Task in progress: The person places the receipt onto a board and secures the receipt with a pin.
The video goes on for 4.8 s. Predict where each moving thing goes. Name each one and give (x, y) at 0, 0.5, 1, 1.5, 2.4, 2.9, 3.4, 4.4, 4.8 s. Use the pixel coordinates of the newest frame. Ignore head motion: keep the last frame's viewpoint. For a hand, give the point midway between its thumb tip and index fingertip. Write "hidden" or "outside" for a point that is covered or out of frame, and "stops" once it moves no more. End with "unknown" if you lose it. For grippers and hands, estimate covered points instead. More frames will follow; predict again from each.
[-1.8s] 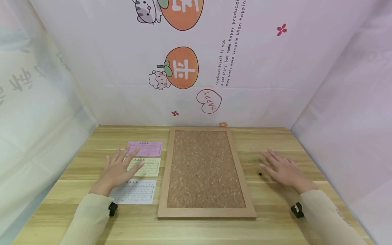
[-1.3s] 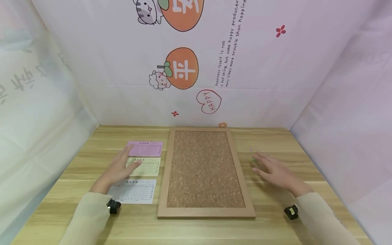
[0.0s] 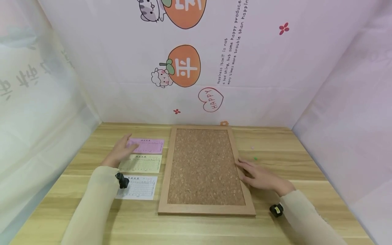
pink paper receipt: (145, 146) (145, 146) (145, 146) (146, 146) (147, 146) (146, 144) (147, 143) (146, 139) (146, 138)

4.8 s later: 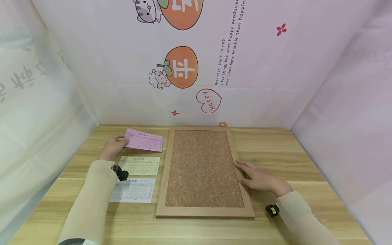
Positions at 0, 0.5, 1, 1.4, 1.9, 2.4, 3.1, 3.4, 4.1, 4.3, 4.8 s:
pink paper receipt: (143, 140) (144, 138) (150, 136) (158, 136) (170, 137) (178, 138) (186, 140) (188, 140) (194, 141) stops
left hand: (131, 138) (132, 137) (138, 136) (146, 136) (157, 137) (165, 138) (173, 138) (175, 139) (181, 139) stops

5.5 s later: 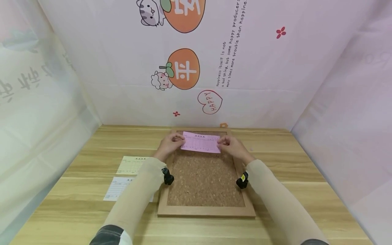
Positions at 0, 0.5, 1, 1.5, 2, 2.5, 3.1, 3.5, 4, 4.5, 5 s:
right hand: (222, 145) (222, 146) (223, 148) (223, 148) (223, 147) (222, 147) (223, 147) (223, 147) (223, 146) (228, 143) (244, 138)

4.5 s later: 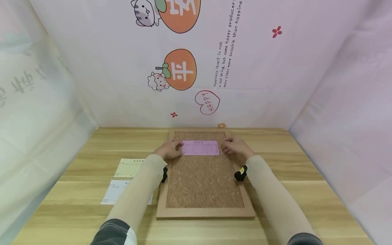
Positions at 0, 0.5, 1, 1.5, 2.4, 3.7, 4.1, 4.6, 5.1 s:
small pink push pin: (250, 150) (250, 150) (250, 150) (250, 150) (249, 150) (244, 144) (235, 141) (223, 140) (216, 140)
right hand: (226, 143) (242, 138) (254, 144) (255, 150) (254, 150) (248, 144) (239, 140) (228, 140) (220, 140)

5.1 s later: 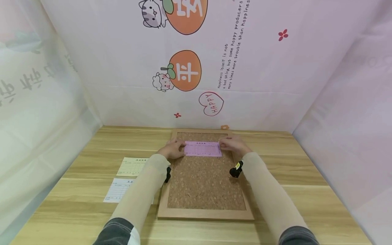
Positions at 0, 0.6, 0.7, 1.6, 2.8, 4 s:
small pink push pin: (219, 142) (210, 142) (209, 141) (201, 143) stops
right hand: (223, 141) (215, 141) (213, 140) (205, 143) (206, 144) (209, 146)

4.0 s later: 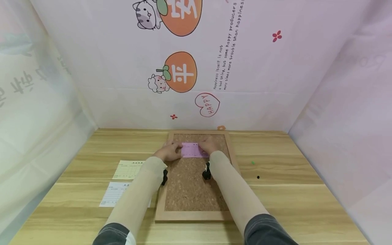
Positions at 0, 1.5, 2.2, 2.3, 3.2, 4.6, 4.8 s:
right hand: (205, 147) (204, 145) (215, 149) (218, 151) (234, 160) stops

